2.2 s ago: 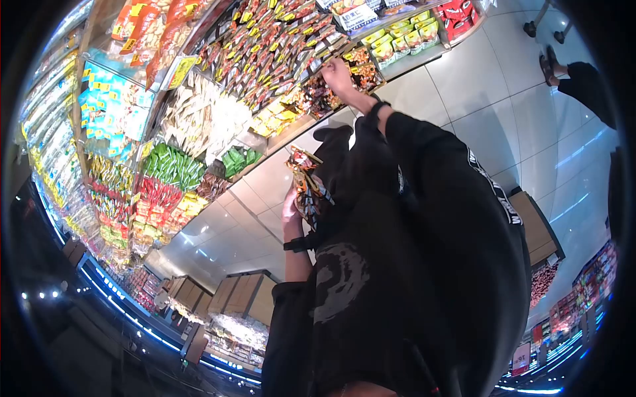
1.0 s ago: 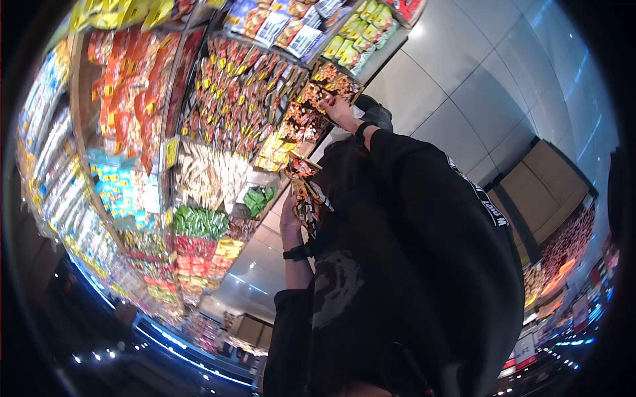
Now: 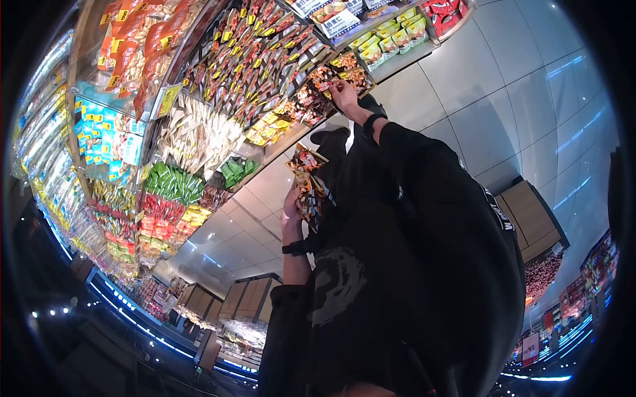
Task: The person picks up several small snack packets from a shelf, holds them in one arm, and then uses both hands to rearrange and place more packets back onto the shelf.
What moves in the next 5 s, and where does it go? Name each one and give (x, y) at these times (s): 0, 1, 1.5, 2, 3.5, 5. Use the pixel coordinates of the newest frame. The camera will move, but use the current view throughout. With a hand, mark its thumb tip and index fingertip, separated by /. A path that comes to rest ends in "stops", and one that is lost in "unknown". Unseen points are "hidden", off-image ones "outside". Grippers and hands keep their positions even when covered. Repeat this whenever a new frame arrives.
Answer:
bunch of black and orange snack packets: (309, 182) (319, 185) (321, 185) (323, 182) hidden (335, 206)
black and orange snack packet: (328, 85) (352, 69) (350, 70) (365, 69) (353, 65) hidden
left hand: (297, 186)/(309, 171) (306, 194)/(315, 178) (312, 198)/(318, 182) (306, 188)/(317, 179) unknown
right hand: (329, 87)/(335, 88) (352, 71)/(360, 62) (352, 71)/(356, 62) (364, 62)/(369, 62) (352, 63)/(360, 63) (329, 163)/(339, 164)

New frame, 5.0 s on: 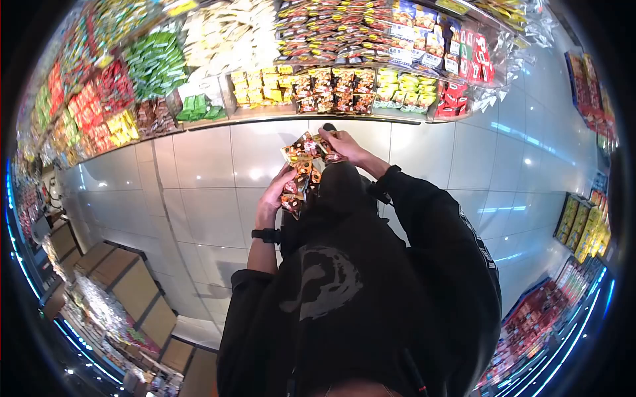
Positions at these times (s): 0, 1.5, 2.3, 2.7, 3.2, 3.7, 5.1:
bunch of black and orange snack packets: (301, 176) (287, 230) (289, 225) (286, 221) (286, 218) (286, 216) (305, 167)
black and orange snack packet: (323, 147) (311, 75) (299, 81) (303, 79) (303, 79) (303, 79) hidden
left hand: (296, 170)/(299, 160) (280, 231)/(282, 225) (281, 225)/(284, 219) (279, 222)/(283, 216) (279, 216)/(282, 211) (278, 214)/(282, 209) (305, 157)/(300, 148)
right hand: (319, 137)/(322, 144) (307, 70)/(317, 69) (299, 89)/(292, 82) (293, 94)/(284, 88) (298, 79)/(311, 68) (300, 79)/(311, 65) (309, 136)/(303, 132)

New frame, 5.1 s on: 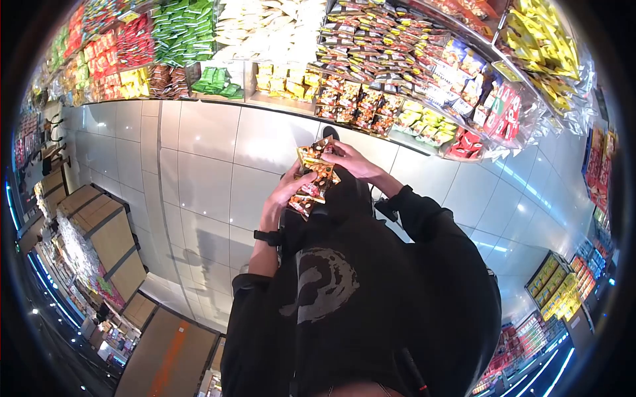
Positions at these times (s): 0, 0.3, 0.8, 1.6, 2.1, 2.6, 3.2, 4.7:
bunch of black and orange snack packets: (312, 183) (320, 182) (310, 179) (300, 171) (292, 179) (292, 181) (291, 182) (306, 165)
black and orange snack packet: (317, 153) (329, 138) (333, 130) (327, 134) (356, 95) (358, 95) (357, 98) hidden
left hand: (315, 175)/(312, 160) (327, 172)/(326, 154) (312, 166)/(317, 152) (306, 160)/(308, 151) (292, 164)/(293, 159) (291, 167)/(294, 163) (293, 169)/(296, 164) (309, 145)/(313, 142)
right hand: (324, 155)/(319, 147) (345, 136)/(338, 136) (345, 124)/(343, 123) (331, 134)/(335, 134) (358, 86)/(358, 90) (359, 85)/(362, 90) (356, 87)/(359, 94) (335, 154)/(337, 152)

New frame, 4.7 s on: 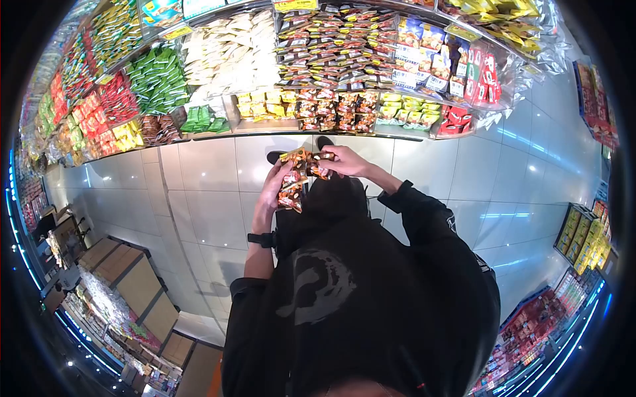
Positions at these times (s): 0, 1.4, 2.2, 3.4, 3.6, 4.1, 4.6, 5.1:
bunch of black and orange snack packets: (293, 180) (283, 180) (285, 183) (301, 177) (295, 188) (289, 189) (294, 190) (307, 182)
black and orange snack packet: (320, 165) (350, 106) (362, 101) hidden hidden hidden hidden hidden
black and orange snack packet: hidden hidden hidden (359, 124) (371, 116) (369, 110) (375, 112) (374, 107)
left hand: (291, 161)/(295, 156) (278, 164)/(285, 161) (279, 167)/(284, 165) (308, 161)/(299, 155) (298, 172)/(292, 170) (289, 173)/(285, 171) (292, 171)/(289, 171) (313, 170)/(310, 165)
right hand: (318, 163)/(320, 161) (352, 99)/(353, 95) (354, 97)/(363, 99) (356, 130)/(357, 130) (375, 110)/(380, 109) (373, 102)/(375, 103) (375, 110)/(377, 110) (374, 111)/(375, 111)

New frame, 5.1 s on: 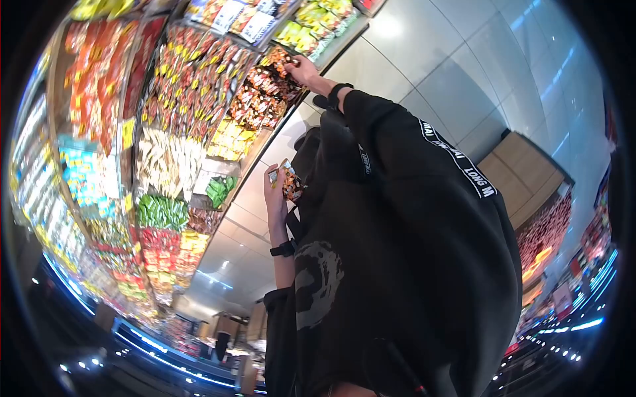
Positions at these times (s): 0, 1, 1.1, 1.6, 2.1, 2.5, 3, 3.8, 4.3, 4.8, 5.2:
bunch of black and orange snack packets: (288, 182) (290, 188) (289, 188) (285, 184) (280, 182) (275, 160) hidden hidden hidden hidden hidden
black and orange snack packet: (284, 62) (272, 56) (272, 56) (272, 57) (280, 56) hidden hidden hidden hidden hidden hidden
black and orange snack packet: hidden hidden hidden hidden hidden (283, 157) (271, 128) (257, 118) (258, 118) (253, 106) (247, 116)
black and orange snack packet: hidden hidden hidden hidden hidden hidden (268, 180) (268, 190) (265, 193) (270, 199) (264, 193)
left hand: (281, 171)/(280, 166) (284, 175)/(280, 172) (284, 175)/(280, 172) (281, 172)/(276, 169) (272, 169)/(268, 166) (265, 147)/(262, 150) (262, 181)/(254, 174) (261, 190)/(261, 187) (255, 193)/(258, 190) (260, 198)/(262, 194) (255, 193)/(257, 188)
right hand: (285, 65)/(291, 61) (260, 58)/(277, 55) (260, 57)/(277, 49) (266, 51)/(277, 46) (281, 48)/(296, 43) (277, 155)/(280, 149) (265, 129)/(270, 123) (248, 121)/(256, 105) (250, 118)/(254, 114) (239, 100)/(243, 98) (243, 120)/(253, 121)

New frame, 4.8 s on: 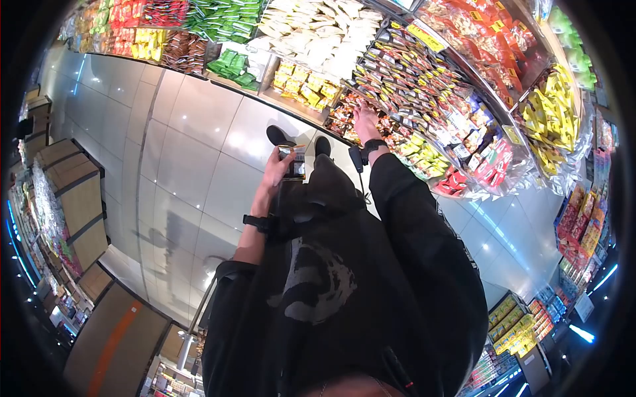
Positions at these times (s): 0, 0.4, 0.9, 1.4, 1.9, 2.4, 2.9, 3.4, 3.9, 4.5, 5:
black and orange snack packet: (293, 162) (299, 154) (355, 148) (331, 155) (343, 150) (371, 147) (397, 138) (395, 135) hidden hidden hidden
left hand: (295, 153)/(293, 150) (300, 146)/(299, 143) (339, 143)/(338, 136) (324, 138)/(331, 144) (336, 154)/(335, 144) (356, 156)/(352, 145) (282, 160)/(286, 159) (251, 175)/(256, 173) (225, 192)/(230, 189) (199, 188)/(207, 189) (199, 187)/(201, 190)
right hand: (365, 102)/(365, 104) (357, 114)/(352, 120) (358, 152)/(354, 153) (353, 157)/(352, 151) (354, 160)/(347, 159) (372, 154)/(370, 156) (402, 128)/(404, 130) (402, 135)/(394, 143) (346, 173)/(346, 175) (281, 146)/(288, 139) (301, 106)/(306, 91)

